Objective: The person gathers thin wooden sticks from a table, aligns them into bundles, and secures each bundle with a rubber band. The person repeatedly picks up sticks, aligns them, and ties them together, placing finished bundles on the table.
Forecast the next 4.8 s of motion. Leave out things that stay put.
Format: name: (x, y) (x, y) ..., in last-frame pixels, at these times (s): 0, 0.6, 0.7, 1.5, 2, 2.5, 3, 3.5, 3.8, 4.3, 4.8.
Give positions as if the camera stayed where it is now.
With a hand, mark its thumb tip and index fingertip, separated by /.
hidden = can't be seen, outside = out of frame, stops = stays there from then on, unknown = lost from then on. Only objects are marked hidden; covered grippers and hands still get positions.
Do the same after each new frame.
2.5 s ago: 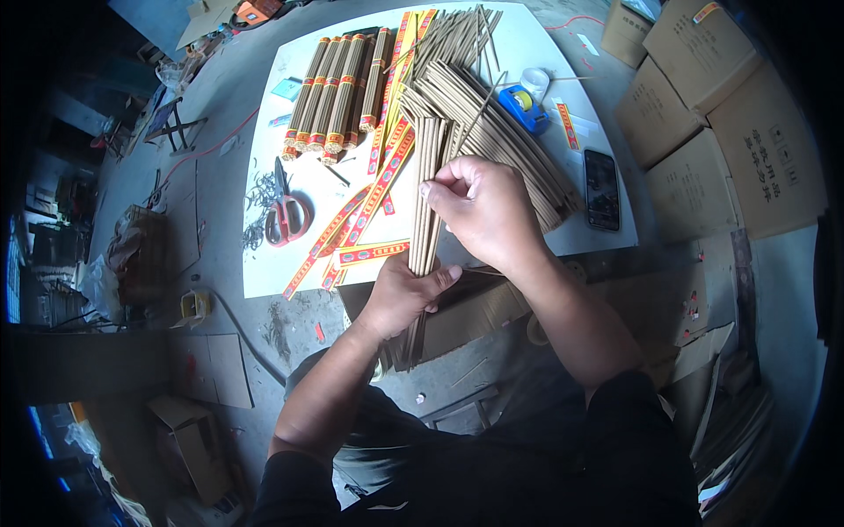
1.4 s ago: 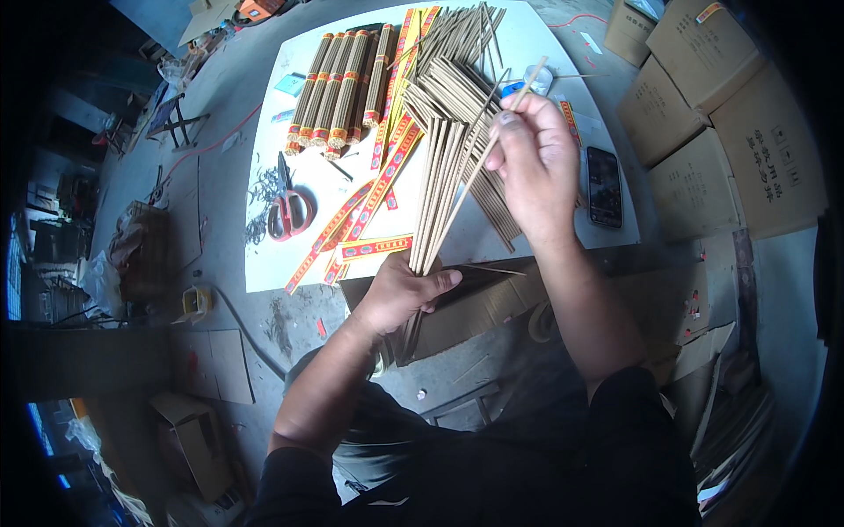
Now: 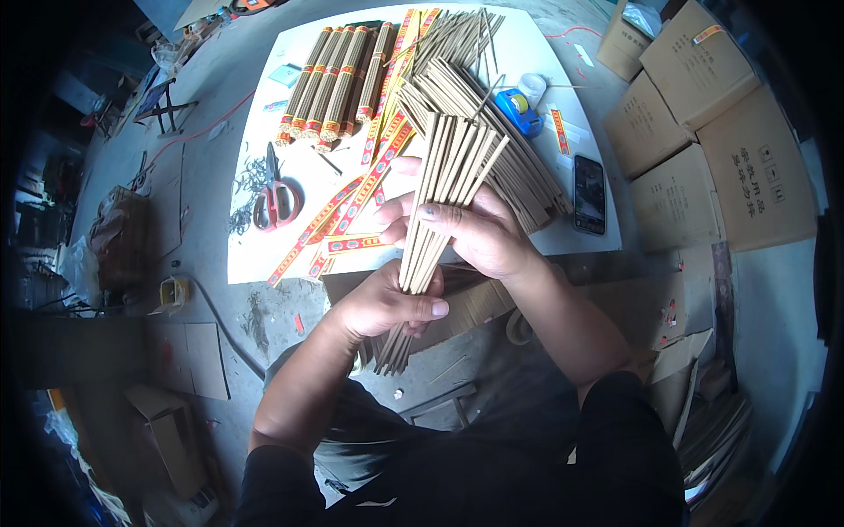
bundle of thin wooden sticks: (426, 242) (426, 245) (432, 244) (454, 238) (457, 248) (428, 252) (439, 254) stops
left hand: (449, 308)/(427, 304) (448, 301)/(430, 297) (452, 308)/(434, 302) (471, 285)/(453, 295) (477, 306)/(457, 306) (462, 281)/(448, 288) (464, 291)/(448, 297) (466, 294)/(447, 299) (465, 297)/(446, 301) (465, 296)/(444, 302) (468, 290)/(447, 294)
right hand: (426, 208)/(396, 168) (451, 173)/(449, 130) (432, 205)/(418, 160) (439, 179)/(435, 174) (437, 188)/(431, 183) (476, 143)/(462, 121) (476, 156)/(473, 132) (495, 152)/(484, 130) (495, 154)/(483, 132) (495, 155)/(484, 135) (496, 157)/(493, 143)

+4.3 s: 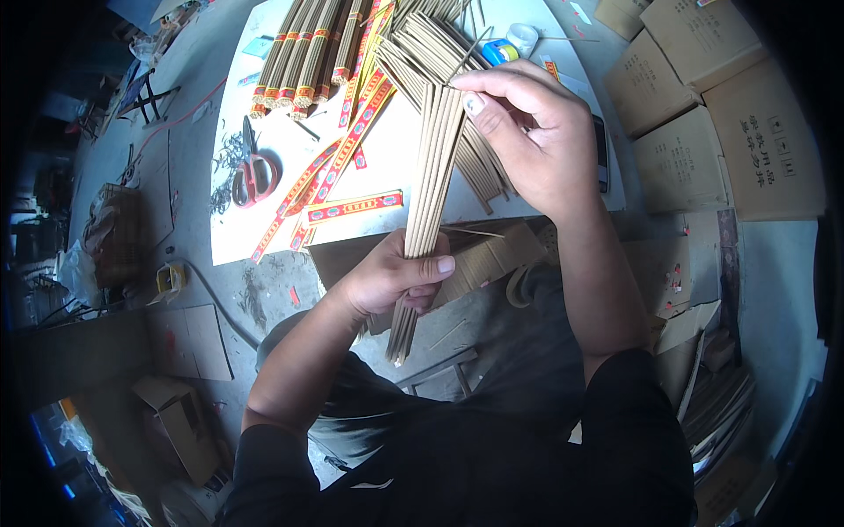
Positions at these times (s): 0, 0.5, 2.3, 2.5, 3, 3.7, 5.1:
bundle of thin wooden sticks: (423, 223) (424, 218) (291, 215) (266, 204) (318, 212) (423, 227) (450, 219)
single thin wooden stick: hidden hidden (613, 184) (557, 186) hidden hidden hidden
left hand: (453, 263)/(431, 269) (457, 256)/(434, 261) (332, 237)/(317, 247) (296, 219)/(286, 236) (349, 255)/(338, 258) (443, 300)/(418, 297) (470, 280)/(452, 281)
right hand: (476, 102)/(463, 81) (478, 105)/(473, 89) (745, 118)/(742, 99) (636, 150)/(628, 117) (383, 241)/(377, 204) (425, 153)/(395, 153) (470, 83)/(441, 82)

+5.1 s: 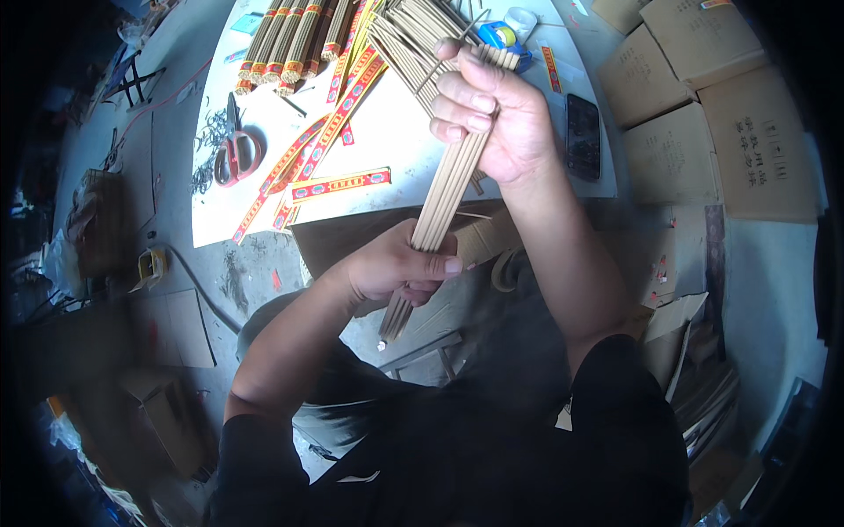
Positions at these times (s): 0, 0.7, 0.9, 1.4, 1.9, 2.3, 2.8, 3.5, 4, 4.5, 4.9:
bundle of thin wooden sticks: (443, 198) (420, 214) (438, 197) (451, 170) (448, 162) (390, 163) (288, 144) (320, 143) (351, 143) stops
small bunch of thin wooden sticks: hidden hidden hidden hidden hidden hidden hidden (459, 85) (428, 108) (398, 117) (408, 115)
left hand: (461, 262)/(442, 263) (463, 221)/(445, 229) (467, 243)/(441, 253) (455, 226)/(441, 230) (475, 231)/(461, 234) (431, 234)/(428, 228) (347, 154)/(334, 174) (366, 146)/(360, 160) (394, 146)/(392, 159) (397, 148)/(398, 158) (390, 155)/(393, 158)
right hand: (471, 57)/(441, 54) (408, 101)/(408, 114) (448, 67)/(428, 73) (459, 71)/(441, 66) (434, 88)/(421, 87) (350, 172)/(352, 166) (494, 103)/(494, 99) (497, 121)/(507, 110) (449, 139)/(443, 141) (408, 172)/(398, 166) (411, 171)/(403, 165)

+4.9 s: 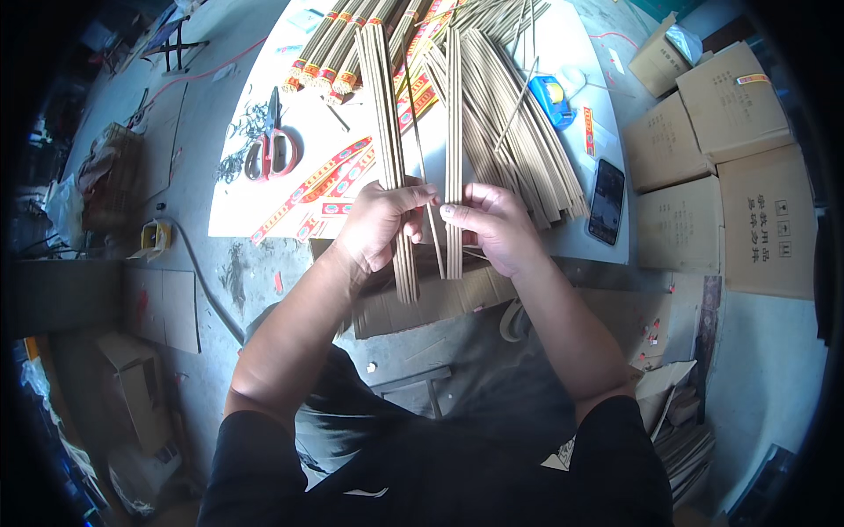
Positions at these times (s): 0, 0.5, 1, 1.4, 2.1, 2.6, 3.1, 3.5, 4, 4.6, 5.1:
bundle of thin wooden sticks: (393, 167) (398, 165) (402, 166) (395, 165) (399, 166) (403, 163) (444, 197) (444, 193) (454, 193) (507, 224) (493, 211)
small bunch of thin wooden sticks: (454, 155) (445, 156) (442, 159) (441, 157) (429, 160) (432, 160) (493, 190) (524, 167) hidden hidden hidden
left hand: (431, 191)/(431, 194) (441, 194)/(441, 195) (443, 193)/(444, 196) (433, 188)/(437, 188) (439, 193)/(441, 195) (446, 202)/(439, 202) (475, 227)/(473, 237) (465, 230)/(442, 251) (473, 263)/(450, 256) (510, 305)/(489, 305) (502, 283)/(489, 289)
right hand: (448, 210)/(440, 203) (442, 212)/(437, 212) (442, 215)/(436, 215) (444, 207)/(439, 209) (441, 205)/(439, 219) (488, 168)/(522, 150) (486, 150)/(478, 165) (519, 133)/(518, 153) (515, 103)/(500, 107) (505, 161)/(496, 153) (486, 151)/(478, 140)

